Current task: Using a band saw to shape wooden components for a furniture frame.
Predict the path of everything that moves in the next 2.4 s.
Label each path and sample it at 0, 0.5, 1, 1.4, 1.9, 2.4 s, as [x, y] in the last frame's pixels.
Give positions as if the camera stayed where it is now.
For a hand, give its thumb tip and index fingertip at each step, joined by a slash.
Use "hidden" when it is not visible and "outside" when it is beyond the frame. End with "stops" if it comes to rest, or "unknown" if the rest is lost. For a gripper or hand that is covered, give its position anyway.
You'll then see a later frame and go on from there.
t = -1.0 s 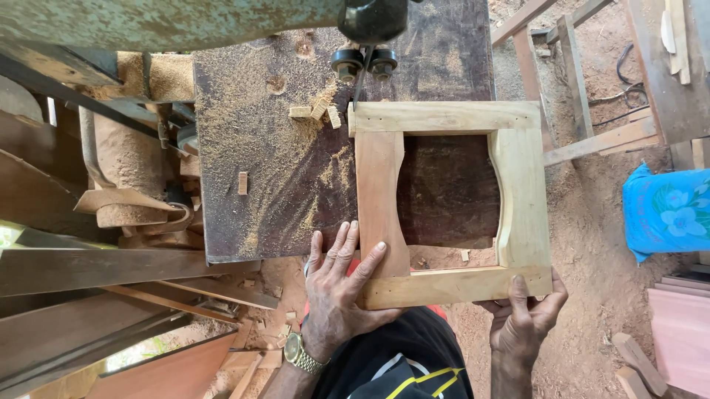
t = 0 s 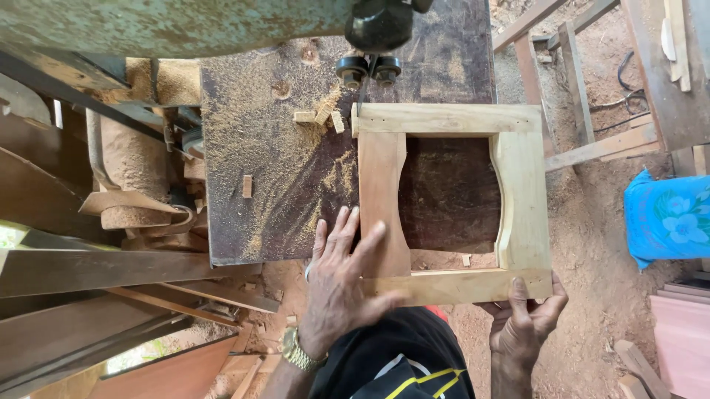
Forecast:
left hand: [412, 295]/[376, 218] [408, 229]/[362, 168] [407, 227]/[364, 167] [406, 225]/[366, 167] [406, 226]/[370, 175] [404, 228]/[370, 176]

